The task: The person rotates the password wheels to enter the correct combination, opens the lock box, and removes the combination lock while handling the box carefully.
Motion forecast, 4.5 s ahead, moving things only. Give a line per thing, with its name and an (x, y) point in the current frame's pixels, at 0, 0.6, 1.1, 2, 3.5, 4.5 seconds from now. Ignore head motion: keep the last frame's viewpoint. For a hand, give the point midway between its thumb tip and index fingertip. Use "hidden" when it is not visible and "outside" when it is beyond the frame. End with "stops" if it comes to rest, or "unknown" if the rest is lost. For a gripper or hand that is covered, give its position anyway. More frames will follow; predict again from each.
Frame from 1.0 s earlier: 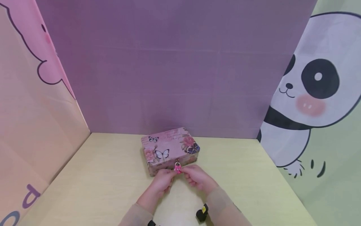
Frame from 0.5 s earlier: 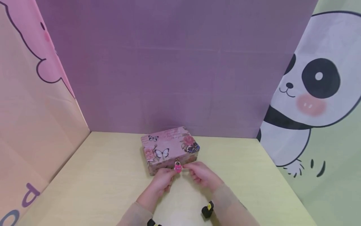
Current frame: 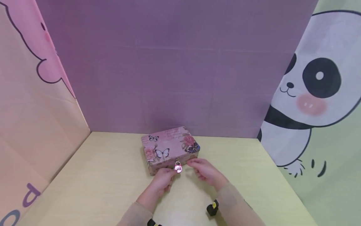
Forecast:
right hand: (188, 164) (183, 165) (180, 169) (181, 171) (180, 171) (184, 168)

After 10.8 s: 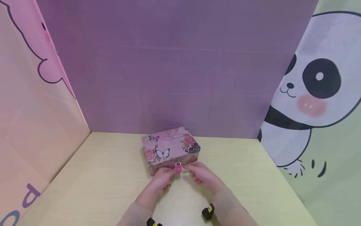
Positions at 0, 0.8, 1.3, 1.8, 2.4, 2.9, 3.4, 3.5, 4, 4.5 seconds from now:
right hand: (188, 169) (181, 172) (182, 172) (182, 172) (181, 172) (181, 171) (184, 170) (186, 169) (193, 166) (189, 167)

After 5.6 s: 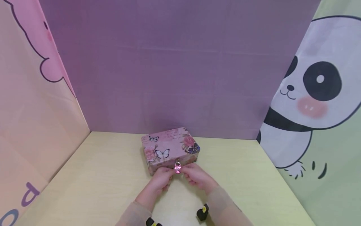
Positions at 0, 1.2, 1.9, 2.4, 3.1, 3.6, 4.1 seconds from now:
right hand: (181, 172) (182, 172) (180, 172) (183, 170) (188, 168) (181, 169) (179, 172)

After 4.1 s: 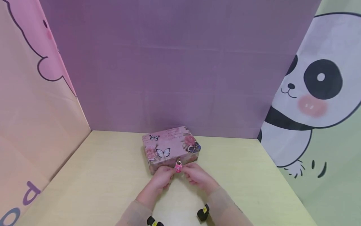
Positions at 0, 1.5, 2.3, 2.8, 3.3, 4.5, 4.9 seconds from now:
right hand: (180, 171) (181, 170) (182, 168) (188, 163) (189, 164) (180, 171) (180, 170)

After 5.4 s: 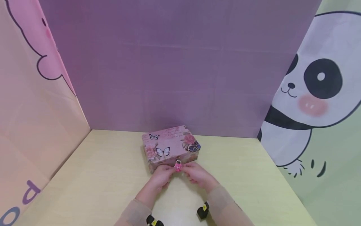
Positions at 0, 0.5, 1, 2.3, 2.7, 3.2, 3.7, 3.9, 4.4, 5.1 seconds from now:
right hand: (180, 169) (180, 169) (180, 169) (181, 168) (179, 170) (180, 170) (180, 169) (181, 169) (186, 161) (181, 169)

